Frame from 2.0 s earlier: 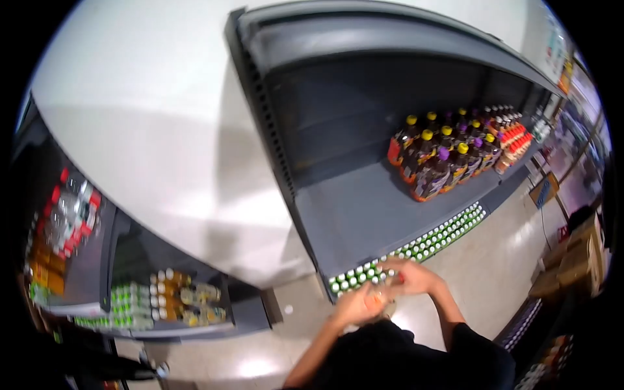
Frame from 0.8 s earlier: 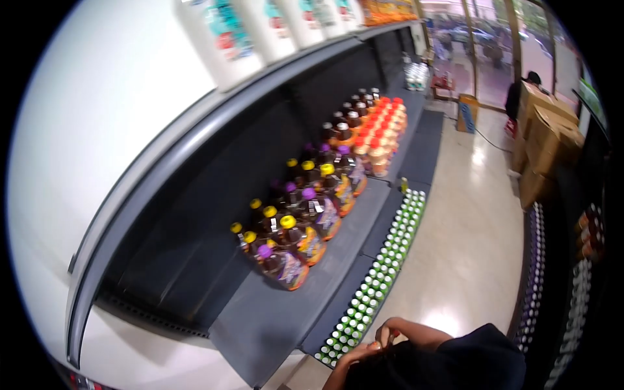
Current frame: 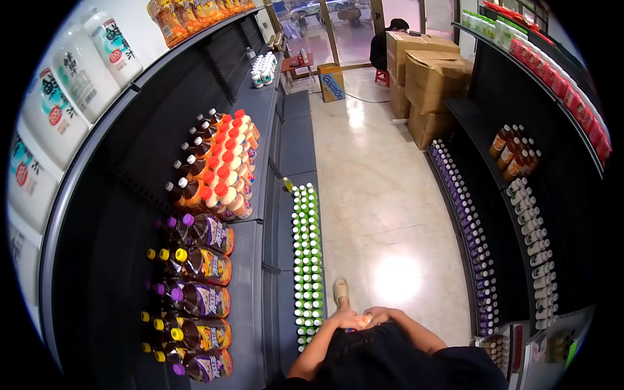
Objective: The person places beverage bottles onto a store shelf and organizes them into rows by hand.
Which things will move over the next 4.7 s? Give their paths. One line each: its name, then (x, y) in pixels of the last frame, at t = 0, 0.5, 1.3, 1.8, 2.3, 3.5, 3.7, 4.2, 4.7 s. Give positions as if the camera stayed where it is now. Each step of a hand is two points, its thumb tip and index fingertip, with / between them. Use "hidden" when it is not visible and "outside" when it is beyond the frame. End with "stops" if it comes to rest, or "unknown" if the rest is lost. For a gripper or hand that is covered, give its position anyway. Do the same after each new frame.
red-capped cream drink bottle: (364, 320) (339, 277) (374, 213) (367, 164) (314, 110) (229, 98) stops
left hand: (359, 328)/(352, 311) (337, 288)/(334, 281) (375, 218)/(369, 213) (369, 172)/(358, 172) (322, 115)/(309, 115) (264, 98)/(253, 99) (264, 99)/(254, 102) (265, 100)/(257, 103) (265, 118)/(259, 119)
right hand: (366, 330)/(363, 319) (343, 289)/(341, 279) (378, 223)/(374, 215) (378, 182)/(374, 181) (319, 118)/(316, 119) (232, 102)/(232, 98) (231, 102)/(231, 98) (242, 98)/(237, 97) (253, 127)/(241, 126)

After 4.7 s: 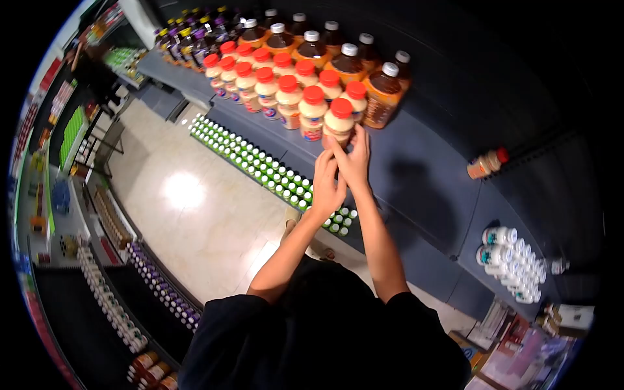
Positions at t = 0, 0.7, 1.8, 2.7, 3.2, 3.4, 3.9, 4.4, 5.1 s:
red-capped cream drink bottle: (337, 126) (340, 129) (421, 156) (417, 154) (426, 154) (459, 152) (468, 147) stops
left hand: (345, 172)/(341, 157) (333, 161)/(322, 135) (408, 172)/(411, 150) (403, 164)/(403, 161) (419, 168)/(417, 161) (446, 169)/(448, 157) (458, 167)/(461, 159) (458, 166)/(462, 161) (429, 184)/(432, 178)
right hand: (330, 140)/(349, 123) (329, 145)/(352, 127) (409, 170)/(432, 157) (410, 174)/(434, 160) (422, 172)/(442, 162) (448, 165)/(468, 161) (459, 160)/(475, 164) (464, 166)/(467, 164) (465, 164)/(468, 162)

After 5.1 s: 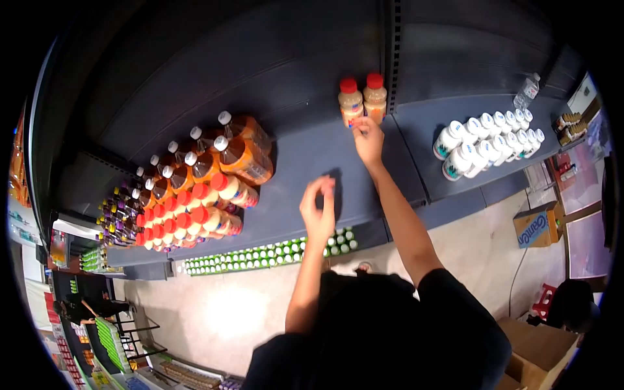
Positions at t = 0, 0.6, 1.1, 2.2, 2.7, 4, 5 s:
red-capped cream drink bottle: (218, 221) (218, 221) (217, 219) (271, 195) (334, 132) (330, 109) (330, 110)
left hand: (328, 187)/(327, 179) (250, 247)/(240, 240) (224, 245)/(212, 235) (267, 239)/(261, 224) (324, 183)/(324, 164) (300, 162)/(296, 144) (193, 241)/(174, 231)
right hand: (356, 124)/(357, 120) (340, 133)/(343, 122) (216, 239)/(219, 211) (255, 219)/(276, 205) (320, 153)/(336, 158) (323, 131)/(326, 125) (200, 234)/(200, 214)

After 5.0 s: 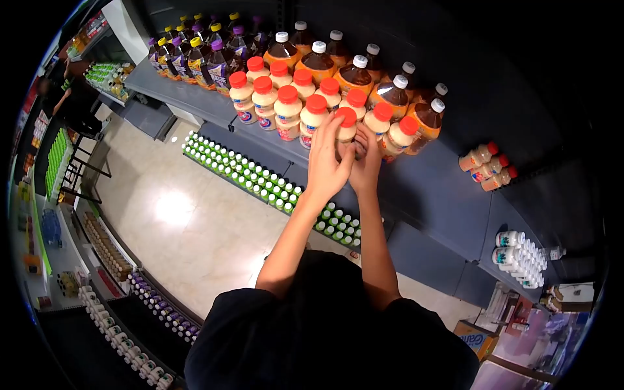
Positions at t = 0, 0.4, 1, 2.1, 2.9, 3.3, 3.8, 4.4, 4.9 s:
red-capped cream drink bottle: (345, 134) (354, 140) (447, 177) (495, 190) (494, 190) (498, 192) stops
red-capped cream drink bottle: (312, 122) (312, 122) (312, 122) (312, 122) (312, 122) (312, 122) (312, 122) (314, 119) (330, 121)
left hand: (350, 147)/(339, 118) (347, 147)/(350, 128) (450, 200)/(462, 182) (484, 213)/(489, 206) (483, 214)/(487, 209) (473, 202)/(479, 197) (429, 163)/(431, 159) (306, 133)/(296, 115) (321, 140)/(310, 119)
right hand: (341, 143)/(357, 126) (339, 145)/(353, 130) (440, 178)/(464, 175) (498, 194)/(506, 195) (498, 193)/(506, 195) (498, 193)/(514, 203) (451, 153)/(457, 149) (315, 128)/(334, 110) (321, 131)/(343, 112)

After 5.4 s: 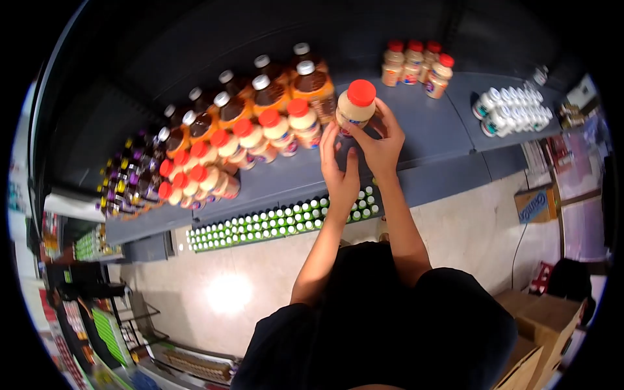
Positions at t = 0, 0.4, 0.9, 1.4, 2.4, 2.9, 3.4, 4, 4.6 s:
red-capped cream drink bottle: (355, 108) (433, 95) (450, 92) stops
red-capped cream drink bottle: (304, 124) (304, 124) (304, 124) (304, 124) (304, 124) (305, 122) (377, 93) (402, 79) (400, 76)
left hand: (352, 149)/(337, 125) (428, 140)/(425, 117) (449, 125)/(444, 103) (444, 123)/(440, 104) (316, 152)/(305, 141) (315, 158)/(303, 143) (375, 136)/(370, 121) (403, 117)/(400, 106) (391, 117)/(387, 105)
right hand: (348, 124)/(370, 97) (429, 100)/(448, 91) (447, 95)/(463, 90) (444, 94)/(464, 88) (315, 127)/(324, 107) (299, 134)/(309, 107) (373, 101)/(392, 83) (400, 84)/(416, 74) (395, 83)/(414, 69)

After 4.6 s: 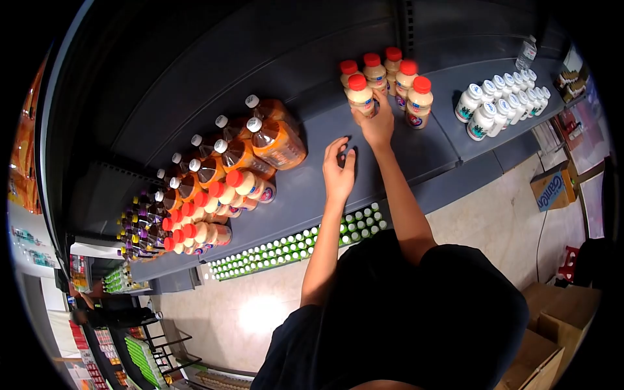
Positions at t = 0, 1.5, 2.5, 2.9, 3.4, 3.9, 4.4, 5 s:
red-capped cream drink bottle: (252, 186) (255, 184) (373, 119) stops
left hand: (352, 151)/(347, 139) (261, 212)/(255, 201) (366, 158)/(362, 143) (367, 152)/(363, 136) (368, 157)/(366, 143) (313, 178)/(309, 168) (230, 225)/(226, 215) (242, 224)/(231, 208)
right hand: (354, 110)/(373, 88) (247, 199)/(253, 175) (366, 131)/(385, 115) (362, 126)/(381, 110) (359, 129)/(383, 110) (338, 150)/(344, 140) (234, 192)/(237, 178) (226, 208)/(230, 185)

